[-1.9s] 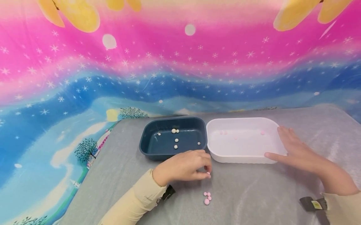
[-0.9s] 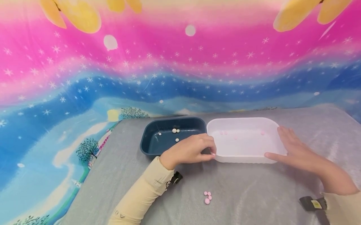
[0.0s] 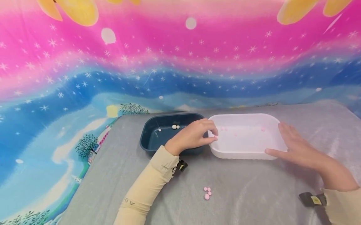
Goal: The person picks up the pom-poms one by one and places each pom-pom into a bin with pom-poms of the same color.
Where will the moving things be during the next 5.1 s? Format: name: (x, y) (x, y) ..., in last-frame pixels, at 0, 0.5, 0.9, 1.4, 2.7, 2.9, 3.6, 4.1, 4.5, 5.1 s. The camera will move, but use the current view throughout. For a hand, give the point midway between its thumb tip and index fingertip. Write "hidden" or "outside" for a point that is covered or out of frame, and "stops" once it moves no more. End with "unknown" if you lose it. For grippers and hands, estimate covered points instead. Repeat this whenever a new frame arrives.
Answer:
left hand: (219, 139) (219, 134) (217, 133) (214, 135) (209, 144) (208, 146) (204, 160) (207, 175) (207, 184) (208, 192)

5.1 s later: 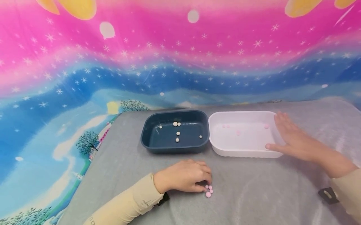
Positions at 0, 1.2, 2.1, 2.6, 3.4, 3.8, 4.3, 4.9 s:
small pink pom-pom: (207, 187) (204, 187) (202, 184) (203, 183) (211, 176) (214, 171) (218, 163) (220, 153)
left hand: (209, 190) (205, 188) (203, 186) (204, 185) (212, 177) (216, 172) (220, 165) (221, 154)

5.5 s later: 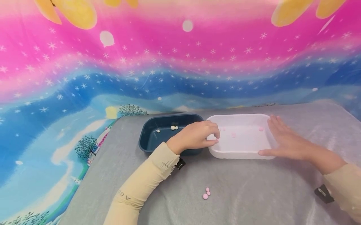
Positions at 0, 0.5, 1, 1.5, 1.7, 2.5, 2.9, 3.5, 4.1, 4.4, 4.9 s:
left hand: (220, 142) (220, 134) (213, 134) (205, 144) (204, 147) (202, 162) (203, 173) (207, 189) (208, 196) stops

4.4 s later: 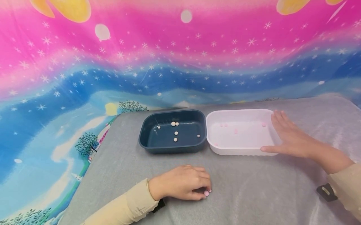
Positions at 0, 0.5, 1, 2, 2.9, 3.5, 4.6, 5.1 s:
large pink pom-pom: (206, 193) (207, 194) (206, 195) (203, 193) (199, 182) (197, 175) (208, 155) (213, 146)
left hand: (209, 195) (209, 196) (209, 197) (207, 194) (202, 183) (200, 177) (211, 156) (215, 147)

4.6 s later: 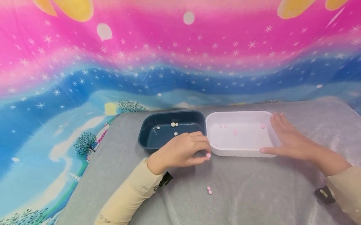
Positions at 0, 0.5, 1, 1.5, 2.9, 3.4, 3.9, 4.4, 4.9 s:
large pink pom-pom: (208, 156) (213, 146) (213, 140) (216, 134) (217, 129) stops
left hand: (211, 156) (215, 147) (216, 141) (219, 135) (215, 131) (213, 134) (212, 139) (209, 146) (208, 152)

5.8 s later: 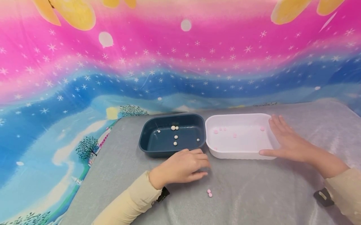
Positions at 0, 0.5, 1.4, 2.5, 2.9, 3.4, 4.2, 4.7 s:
small pink pom-pom: (209, 191) (209, 191) (209, 191) (208, 191) (208, 190) (206, 190) (206, 189) (206, 183)
left hand: (211, 172) (213, 182) (212, 195) (210, 194) (210, 194) (207, 192) (208, 190) (207, 186)

